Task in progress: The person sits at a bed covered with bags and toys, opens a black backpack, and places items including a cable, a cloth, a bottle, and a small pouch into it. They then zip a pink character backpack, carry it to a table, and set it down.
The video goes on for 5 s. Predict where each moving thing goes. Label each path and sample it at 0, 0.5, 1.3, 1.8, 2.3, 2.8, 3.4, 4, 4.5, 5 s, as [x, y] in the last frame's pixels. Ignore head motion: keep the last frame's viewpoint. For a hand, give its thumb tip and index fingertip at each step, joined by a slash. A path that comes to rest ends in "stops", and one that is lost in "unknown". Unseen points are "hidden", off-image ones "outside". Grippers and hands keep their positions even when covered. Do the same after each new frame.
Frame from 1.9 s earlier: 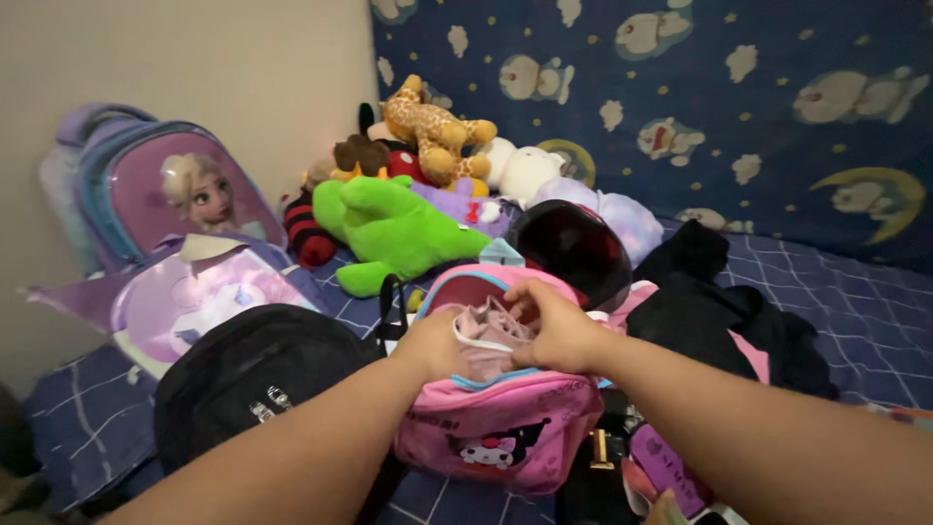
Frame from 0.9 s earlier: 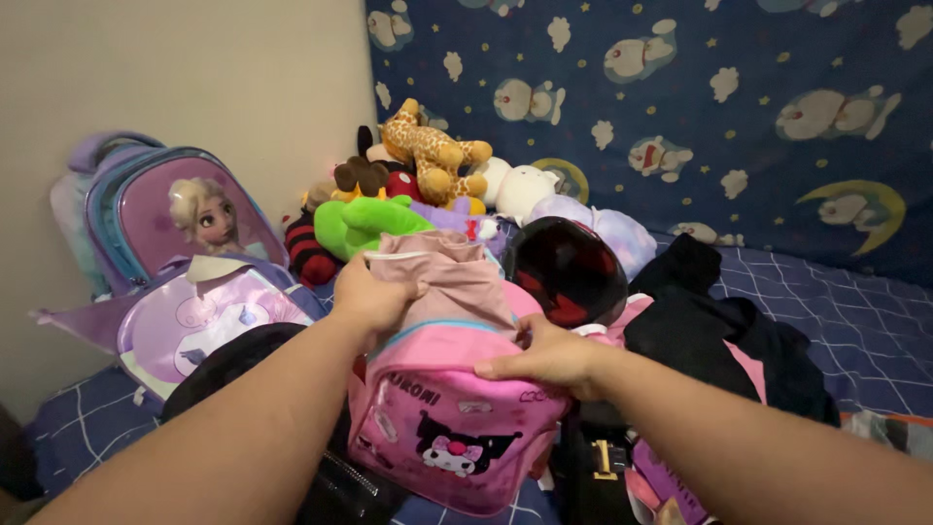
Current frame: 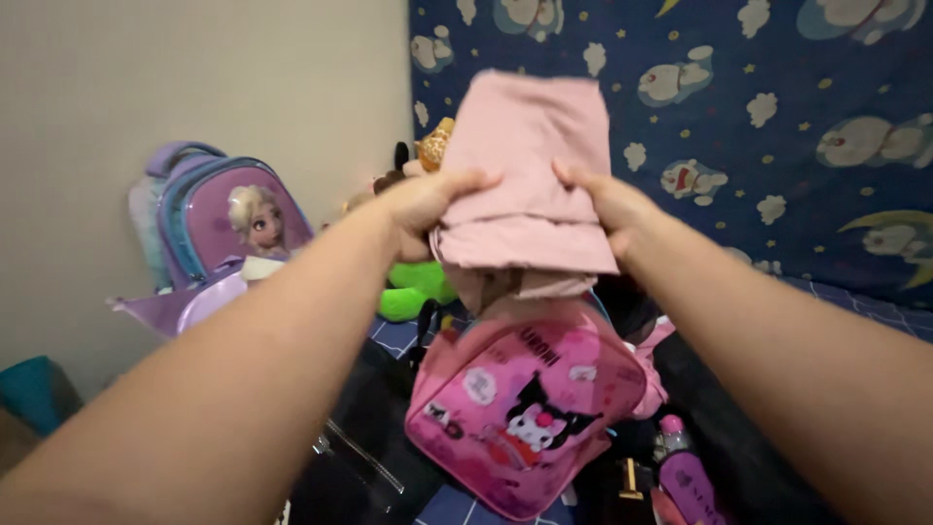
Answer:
pink Kuromi backpack: [525, 405] [525, 405] [525, 405] [540, 363] [549, 366] [535, 363] [532, 343] [573, 387] [526, 407] [560, 401]
folded dusty pink cloth: [525, 187] [515, 235] [561, 215] [753, 304] [787, 392] [738, 298] [802, 369] stops
peach bottle with white cap: hidden hidden hidden hidden hidden hidden hidden [538, 367] [529, 420] [493, 303]
left hand: [496, 173]/[515, 193] [483, 237]/[509, 253] [508, 217]/[501, 211] [547, 342]/[527, 298] [539, 349]/[570, 289] [526, 352]/[537, 300] [502, 334]/[498, 293] [524, 379]/[527, 352] [533, 418]/[494, 393] [501, 306]/[474, 256]
right hand: [553, 167]/[531, 184] [545, 214]/[527, 230] [586, 239]/[544, 243] [759, 321]/[748, 348] [811, 426]/[849, 397] [730, 349]/[737, 323] [591, 341]/[585, 321] [635, 377]/[620, 378] [648, 485]/[631, 469] [609, 365]/[589, 357]

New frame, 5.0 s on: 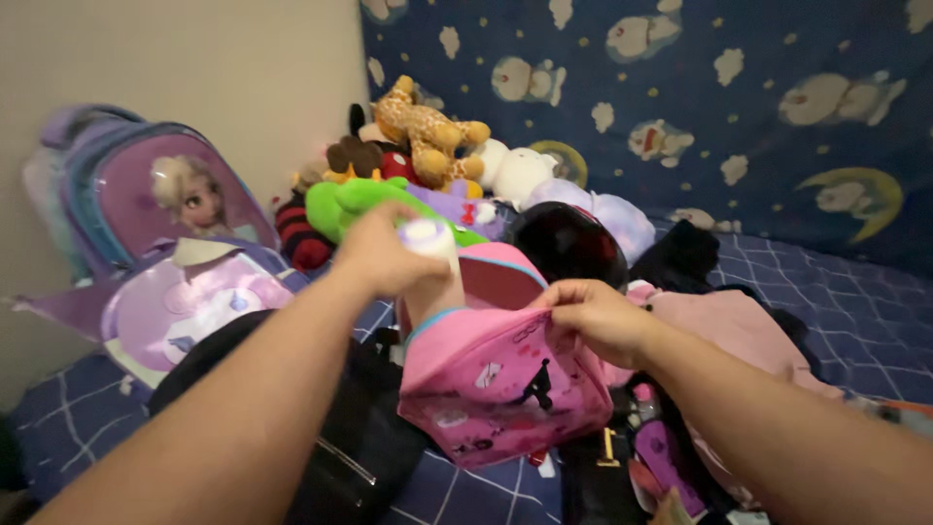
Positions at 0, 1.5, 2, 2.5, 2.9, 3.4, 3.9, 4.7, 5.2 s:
pink Kuromi backpack: [503, 365] [500, 374] [500, 374] [500, 374] [500, 374] [515, 339] [500, 348] [494, 378] [510, 380]
peach bottle with white cap: [432, 270] [466, 139] [435, 138] [408, 148] [595, 149] [639, 338] [647, 388] stops
left hand: [441, 273]/[410, 221] [464, 202]/[473, 209] [445, 189]/[482, 211] [426, 194]/[470, 222] [544, 227]/[508, 208] [460, 341]/[430, 312] [443, 345]/[459, 287] [485, 326]/[474, 262] [576, 353]/[561, 327]
right hand: [552, 324]/[532, 317] [492, 232]/[465, 235] [469, 221]/[470, 215] [478, 214]/[466, 214] [592, 206]/[574, 215] [608, 374]/[662, 350] [564, 311]/[555, 319] [582, 329]/[585, 346] [565, 319]/[566, 320]

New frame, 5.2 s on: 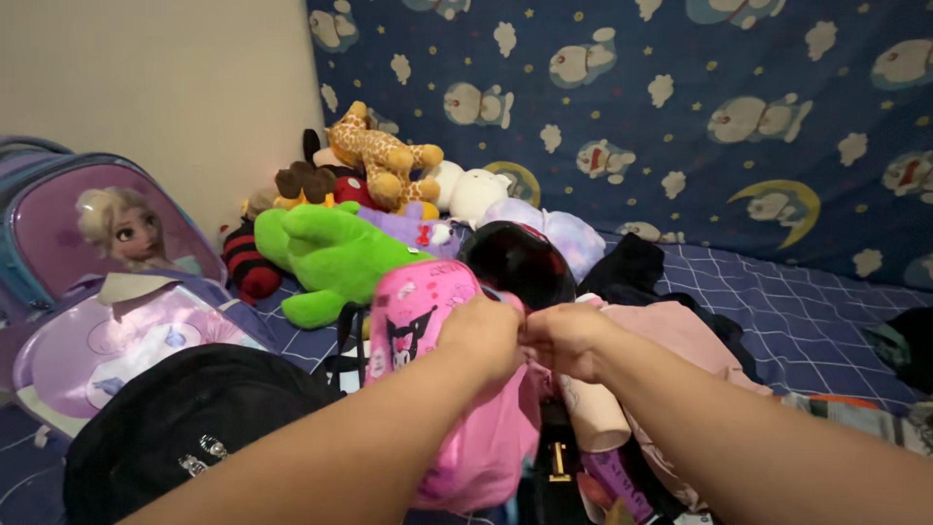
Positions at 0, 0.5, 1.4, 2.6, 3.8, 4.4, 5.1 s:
pink Kuromi backpack: [455, 394] [450, 401] [480, 416] [452, 418] [444, 404] [423, 416] [412, 414]
left hand: [527, 362]/[512, 337] [494, 400]/[493, 391] [472, 281]/[460, 277] [453, 288]/[433, 267] [384, 283]/[361, 261] [383, 309]/[366, 293] [378, 315]/[365, 303]
right hand: [520, 328]/[520, 329] [508, 401]/[517, 403] [497, 339]/[517, 334] [461, 331]/[479, 323] [481, 296]/[487, 288] [443, 328]/[450, 316] [413, 331]/[436, 317]

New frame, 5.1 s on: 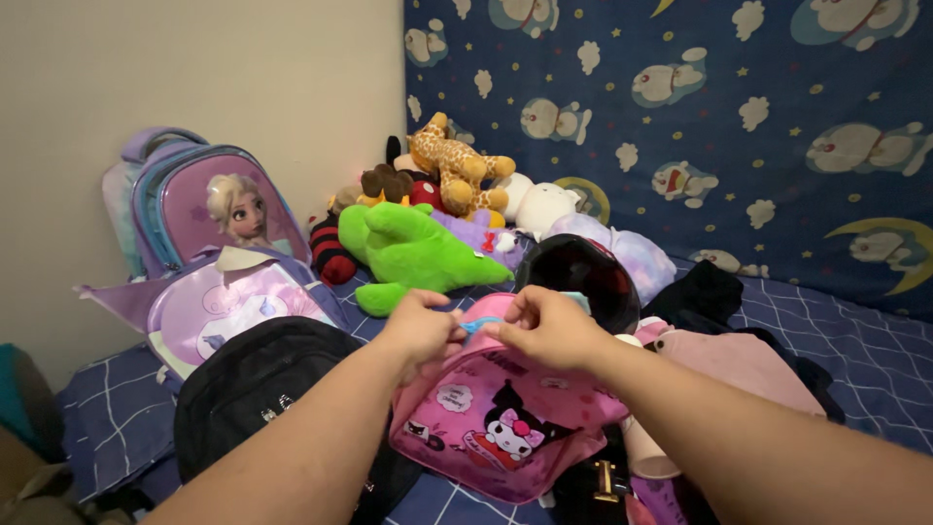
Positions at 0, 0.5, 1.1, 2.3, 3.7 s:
left hand: [462, 313]/[449, 300] [470, 320]/[454, 305] [379, 354]/[360, 349] unknown
right hand: [495, 333]/[517, 323] [499, 342]/[517, 336] [523, 374]/[528, 286] outside unknown

